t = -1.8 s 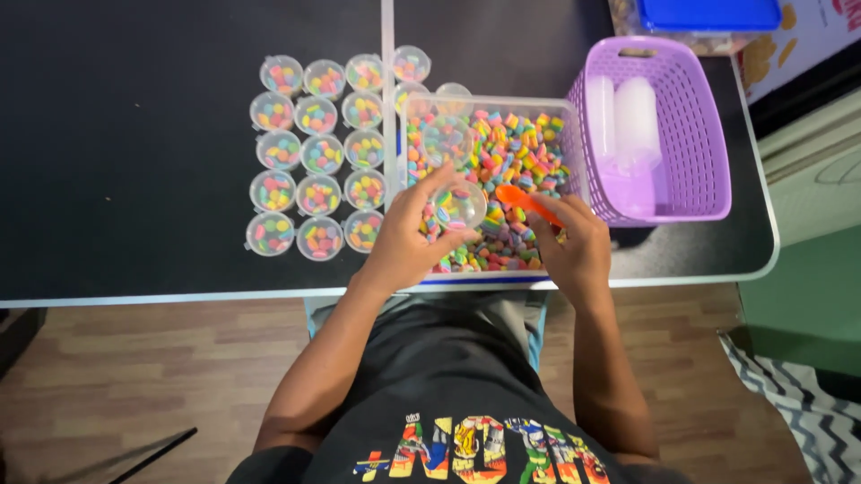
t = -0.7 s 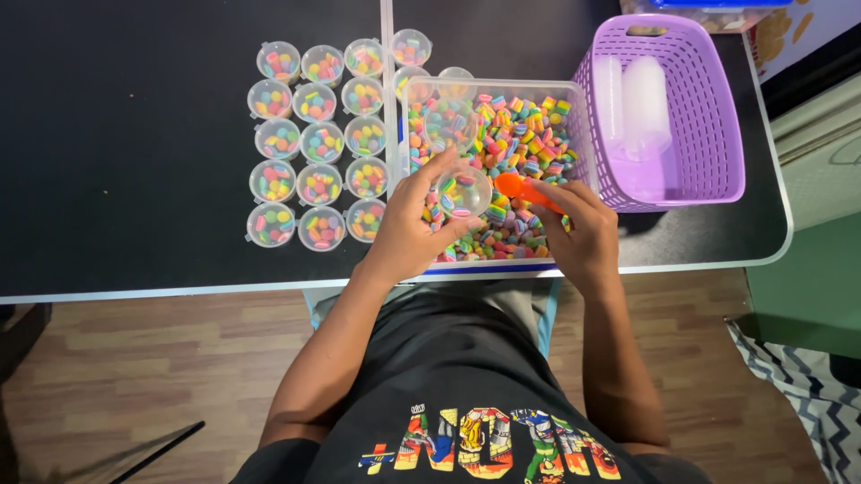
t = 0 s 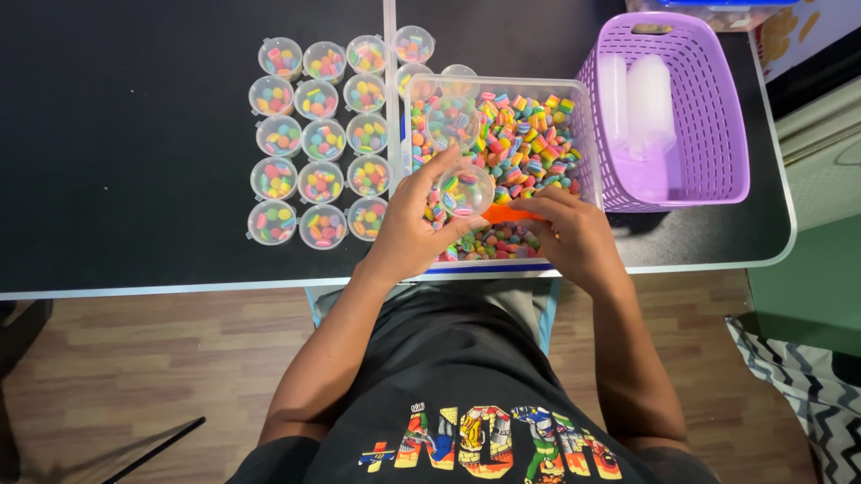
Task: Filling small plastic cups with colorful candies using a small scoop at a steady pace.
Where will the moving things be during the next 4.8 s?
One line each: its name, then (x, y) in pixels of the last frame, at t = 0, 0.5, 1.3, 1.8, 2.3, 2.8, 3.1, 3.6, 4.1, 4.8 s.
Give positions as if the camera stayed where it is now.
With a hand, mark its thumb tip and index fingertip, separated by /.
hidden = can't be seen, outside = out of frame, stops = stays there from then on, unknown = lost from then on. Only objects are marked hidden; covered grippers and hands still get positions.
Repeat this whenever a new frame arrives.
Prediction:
small orange scoop: (515, 212) (502, 215) (503, 209) (501, 207) (500, 211) (546, 199) (545, 187) (509, 191) (506, 195) (532, 222)
right hand: (524, 222)/(513, 207) (504, 221)/(492, 216) (498, 221)/(484, 206) (489, 220)/(482, 210) (488, 224)/(482, 224) (551, 211)/(543, 185) (559, 199)/(548, 171) (513, 201)/(499, 176) (509, 204)/(497, 184) (537, 231)/(522, 206)

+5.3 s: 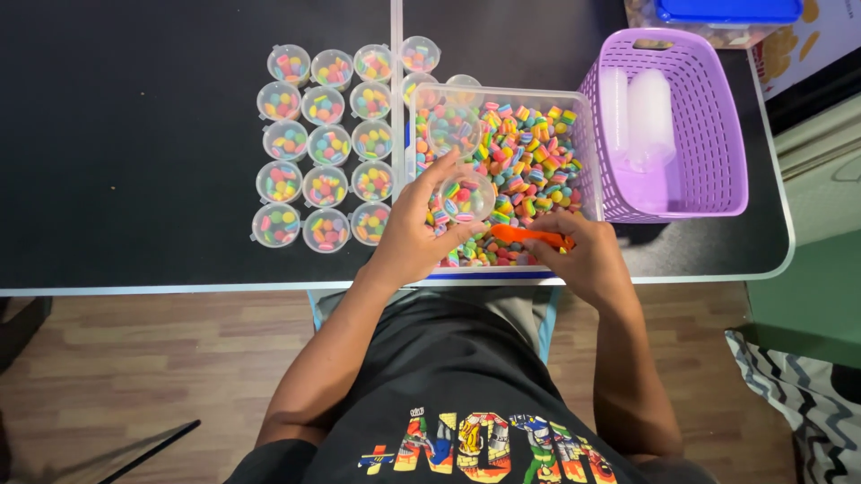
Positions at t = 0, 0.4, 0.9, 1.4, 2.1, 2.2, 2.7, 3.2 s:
small orange scoop: (529, 235) (529, 236) (534, 234) (516, 232) (510, 230) (512, 228) (558, 209) (513, 202)
right hand: (528, 245)/(528, 226) (531, 242)/(529, 224) (534, 236)/(534, 220) (517, 237)/(511, 225) (513, 230)/(509, 220) (515, 228)/(511, 221) (557, 204)/(561, 193) (508, 201)/(507, 182)

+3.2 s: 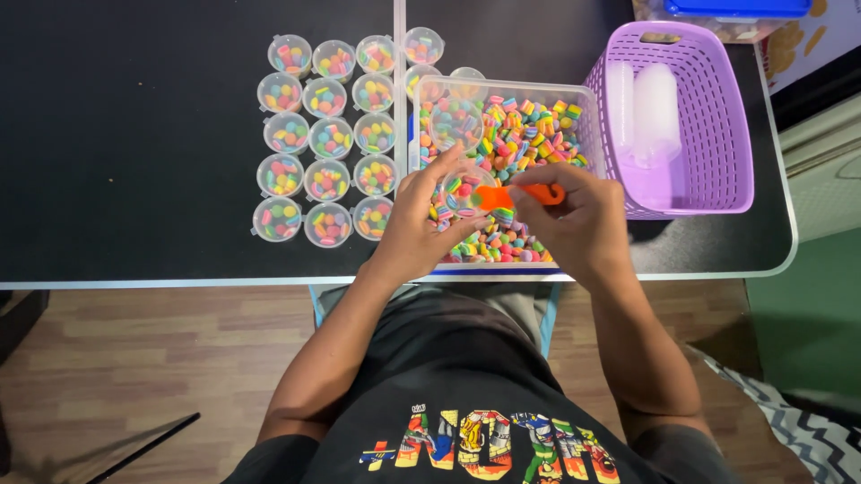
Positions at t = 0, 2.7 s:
small orange scoop: (518, 196) (558, 230)

